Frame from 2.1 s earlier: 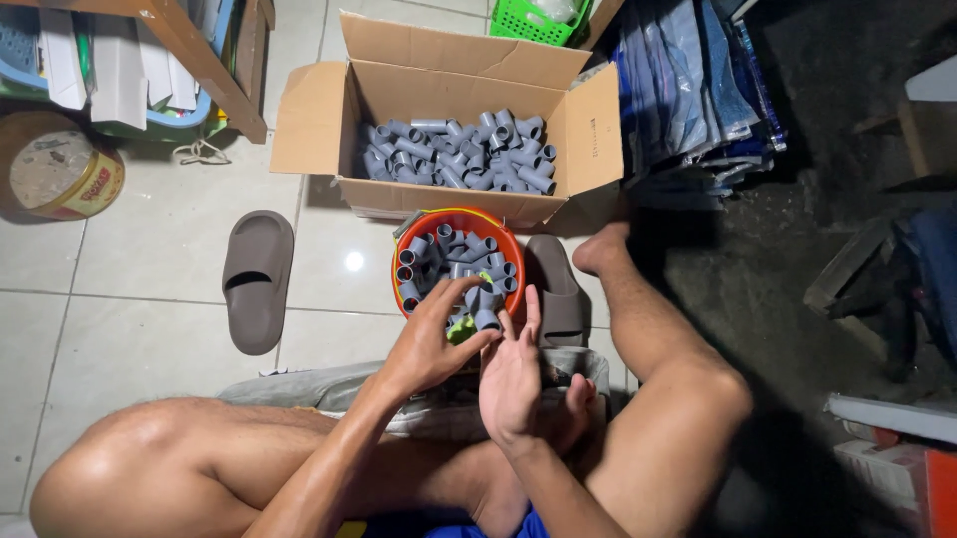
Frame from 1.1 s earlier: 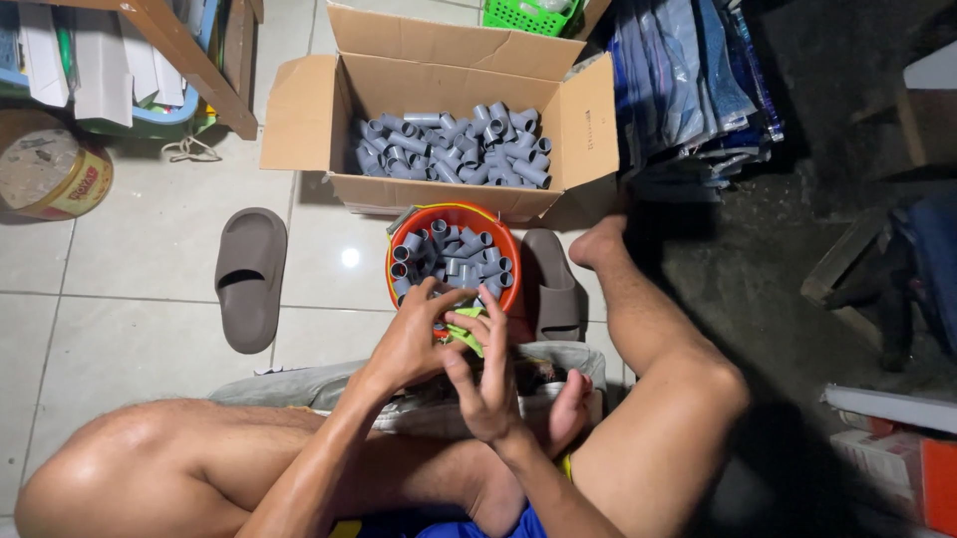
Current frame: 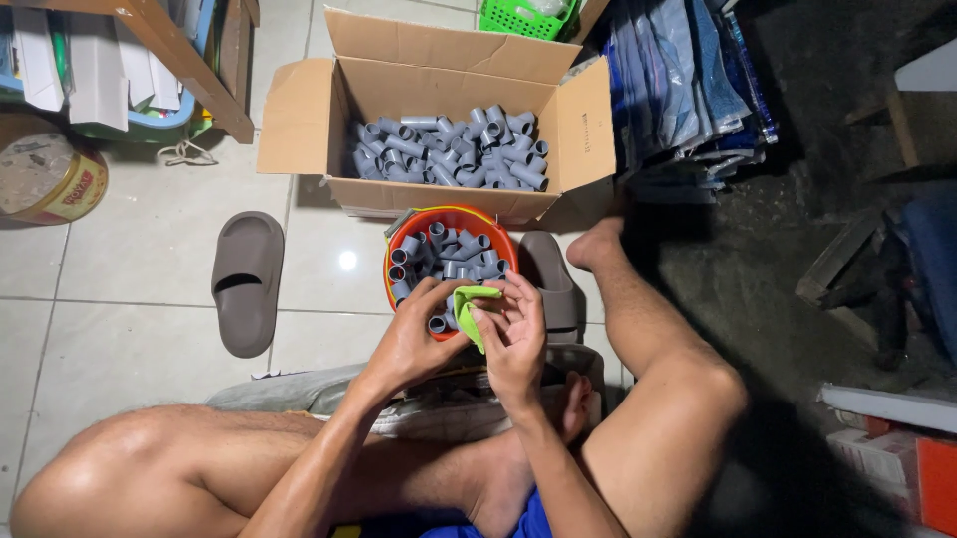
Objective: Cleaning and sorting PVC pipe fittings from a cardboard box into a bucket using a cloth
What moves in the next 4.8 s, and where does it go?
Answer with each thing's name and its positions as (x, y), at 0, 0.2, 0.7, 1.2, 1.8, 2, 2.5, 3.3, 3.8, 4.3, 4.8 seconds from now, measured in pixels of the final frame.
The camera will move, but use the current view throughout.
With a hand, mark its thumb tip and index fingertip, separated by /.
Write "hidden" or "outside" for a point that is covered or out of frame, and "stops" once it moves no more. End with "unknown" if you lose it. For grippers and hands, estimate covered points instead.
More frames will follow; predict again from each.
gray PVC tee fitting: (449, 314) (447, 314) (457, 305) (452, 291) (479, 310) (454, 285) (493, 332) (463, 265) (468, 275) (457, 267) (490, 300)
lime green cloth: (471, 311) (476, 300) (488, 298) (475, 311) (482, 291) (469, 312) (495, 302) (481, 282) (491, 278) (482, 290) (500, 277)
left hand: (475, 333)/(476, 284) (477, 330)/(475, 286) (465, 332)/(473, 280) (471, 308)/(459, 264) (482, 326)/(474, 283) (470, 305)/(457, 265) (498, 352)/(499, 301) (478, 286)/(463, 242) (467, 291)/(457, 258) (468, 291)/(440, 263) (497, 327)/(483, 273)
right hand: (481, 312)/(511, 272) (472, 309)/(515, 268) (485, 308)/(494, 303) (498, 312)/(485, 282) (506, 311)/(499, 283) (482, 339)/(479, 307) (518, 319)/(495, 304) (491, 307)/(492, 278) (473, 325)/(489, 274) (480, 340)/(484, 291) (522, 307)/(506, 282)

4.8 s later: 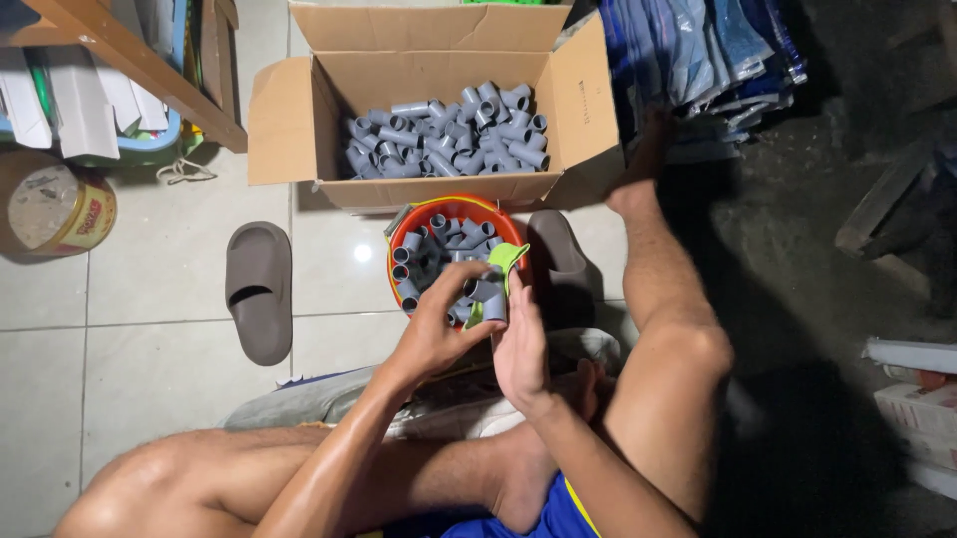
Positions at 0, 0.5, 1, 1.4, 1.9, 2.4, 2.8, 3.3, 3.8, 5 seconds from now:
gray PVC tee fitting: (490, 296) (466, 273) (495, 290) (496, 308) (466, 286) (471, 289) (461, 271) (482, 297) (479, 298) (461, 273)
lime green cloth: (502, 269) (488, 310) (491, 302) (504, 277) (494, 298) (488, 285) (490, 287) (495, 271) (500, 278) (483, 308)
left hand: (500, 324)/(481, 269) (483, 309)/(464, 266) (497, 323)/(483, 276) (499, 342)/(482, 298) (478, 321)/(468, 254) (482, 325)/(470, 260) (478, 303)/(455, 243) (490, 324)/(477, 258) (481, 334)/(478, 271) (472, 307)/(449, 247)
right hand: (527, 300)/(510, 272) (499, 327)/(490, 287) (529, 301)/(507, 270) (512, 301)/(510, 274) (477, 322)/(488, 284) (500, 313)/(496, 281) (505, 305)/(492, 289) (488, 292)/(502, 281) (469, 309)/(495, 278) (474, 317)/(483, 277)

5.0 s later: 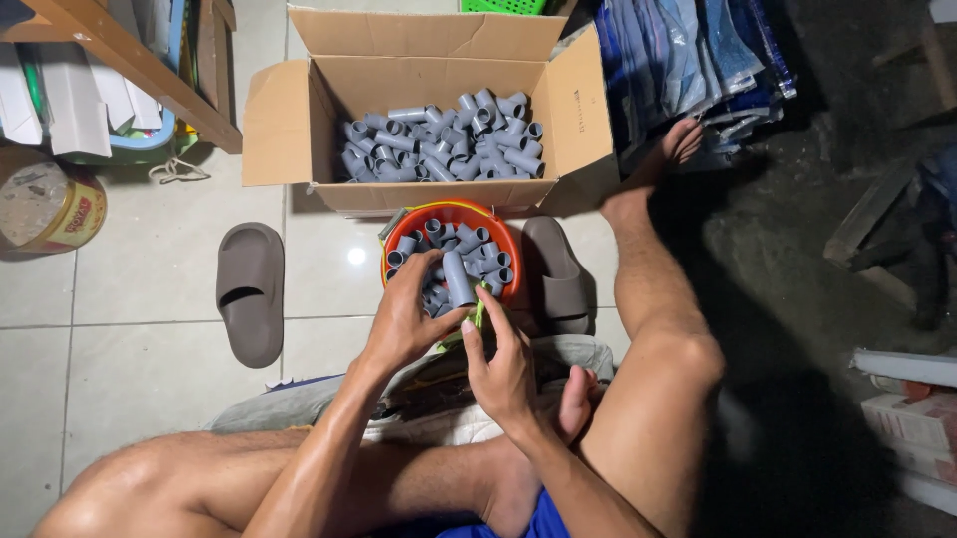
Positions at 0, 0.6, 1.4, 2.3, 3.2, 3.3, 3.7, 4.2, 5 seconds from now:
gray PVC tee fitting: (456, 279) (477, 296) (478, 292) (448, 295) (467, 309) (469, 313) (460, 328) (469, 310) (469, 312)
lime green cloth: (477, 314) (486, 272) (503, 268) (487, 289) (482, 302) (483, 306) (475, 334) (481, 307) (480, 298)
left hand: (466, 314)/(444, 253) (485, 333)/(476, 271) (489, 331)/(478, 258) (470, 285)/(446, 323) (494, 325)/(468, 300) (491, 334)/(472, 298) (435, 352)/(478, 300) (450, 325)/(469, 299) (445, 317)/(479, 294)
right hand: (468, 323)/(478, 284) (478, 294)/(491, 254) (505, 299)/(517, 269) (480, 317)/(485, 277) (484, 324)/(485, 329) (482, 330)/(486, 330) (471, 344)/(471, 339) (473, 328)/(475, 322) (471, 331)/(479, 322)

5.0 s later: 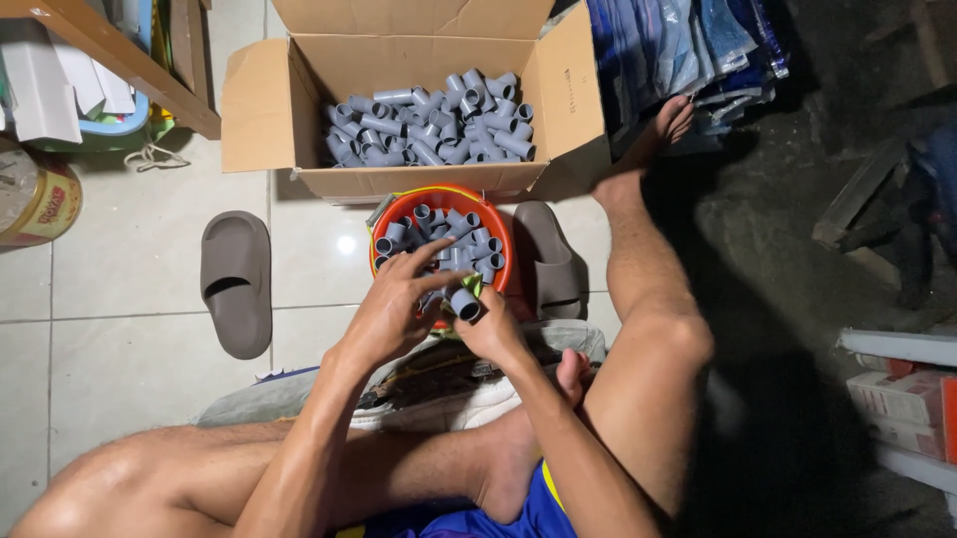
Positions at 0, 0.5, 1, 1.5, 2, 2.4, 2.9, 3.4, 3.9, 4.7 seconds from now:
gray PVC tee fitting: (459, 300) (454, 287) (416, 254) (422, 249) (429, 270) (444, 279) (435, 299) (443, 301) (442, 301) (433, 299)
lime green cloth: (471, 285) (476, 281) (484, 284) (470, 276) (464, 279) (460, 287) (454, 308) (465, 304) (469, 304) (453, 310)
left hand: (435, 306)/(468, 282) (465, 322)/(443, 259) (428, 285)/(403, 235) (427, 266)/(397, 237) (438, 288)/(422, 264) (441, 296)/(432, 279) (438, 321)/(439, 292) (451, 305)/(437, 309) (452, 307)/(451, 291) (437, 318)/(445, 291)
right hand: (462, 319)/(470, 310) (467, 318)/(473, 312) (467, 287)/(479, 286) (473, 279)/(470, 258) (478, 285)/(472, 266) (468, 311)/(468, 267) (461, 329)/(467, 280) (472, 316)/(463, 310) (474, 317)/(470, 313) (450, 312)/(456, 317)

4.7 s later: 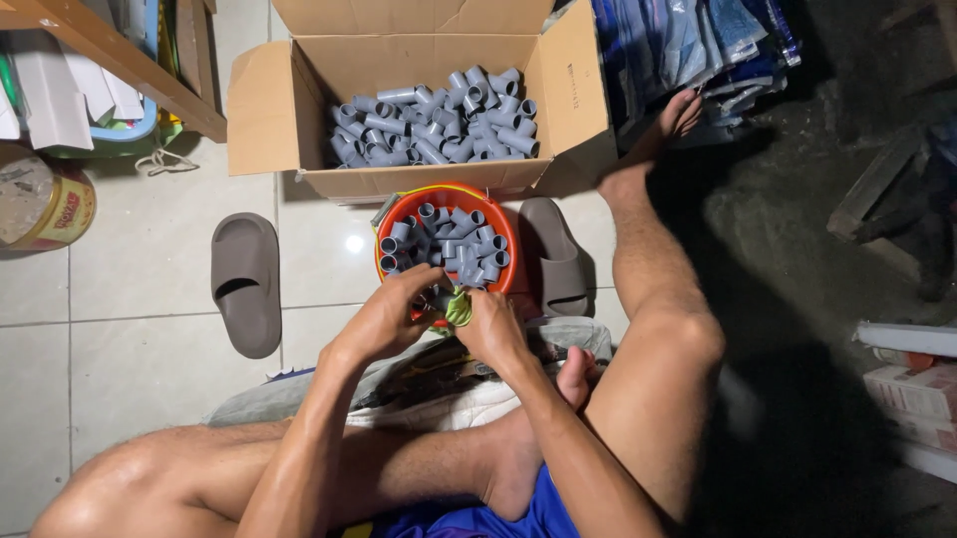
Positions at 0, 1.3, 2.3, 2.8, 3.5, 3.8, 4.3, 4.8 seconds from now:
gray PVC tee fitting: (437, 296) (423, 306) (444, 275) (442, 280) (420, 242) (434, 247) (445, 268) (437, 261)
lime green cloth: (458, 306) (450, 326) (457, 301) (456, 301) (468, 285) (458, 295) (457, 307) (467, 296)
left hand: (440, 315)/(449, 288) (435, 291)/(435, 308) (436, 267)/(432, 267) (434, 254)/(446, 279) (415, 247)/(409, 228) (437, 259)/(425, 240) (452, 279)/(439, 256) (440, 269)/(428, 259)
right hand: (455, 308)/(461, 313) (453, 331)/(435, 323) (466, 303)/(449, 279) (464, 304)/(448, 275) (476, 274)/(481, 252) (456, 290)/(452, 270) (446, 317)/(429, 290) (429, 327)/(427, 282)

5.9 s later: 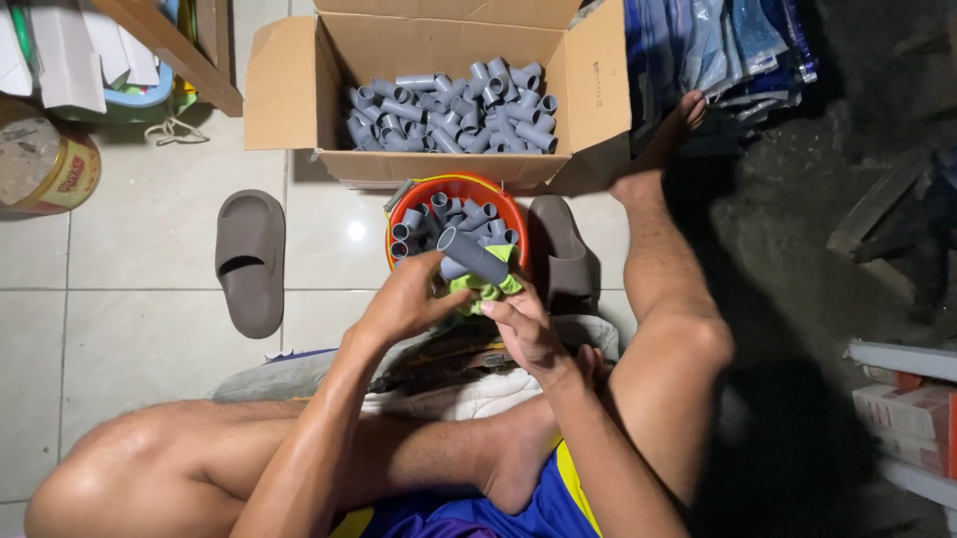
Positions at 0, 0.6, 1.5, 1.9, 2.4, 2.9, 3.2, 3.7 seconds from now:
gray PVC tee fitting: (470, 257) (449, 252) (430, 271) (458, 263) (448, 245) (474, 281) (464, 268) (408, 223)
lime green cloth: (486, 281) (457, 305) (470, 265) (487, 261) (467, 269) (488, 271) (505, 296) (622, 282)
left hand: (475, 295)/(463, 269) (450, 252)/(450, 220) (467, 264)/(465, 244) (471, 273)/(464, 240) (468, 259)/(461, 230) (476, 299)/(488, 270) (455, 284)/(461, 251) (403, 245)/(395, 208)
right hand: (478, 304)/(474, 264) (472, 298)/(455, 265) (467, 296)/(477, 244) (459, 302)/(483, 248) (450, 315)/(480, 260) (479, 300)/(482, 301) (505, 302)/(511, 307) (649, 262)/(666, 271)

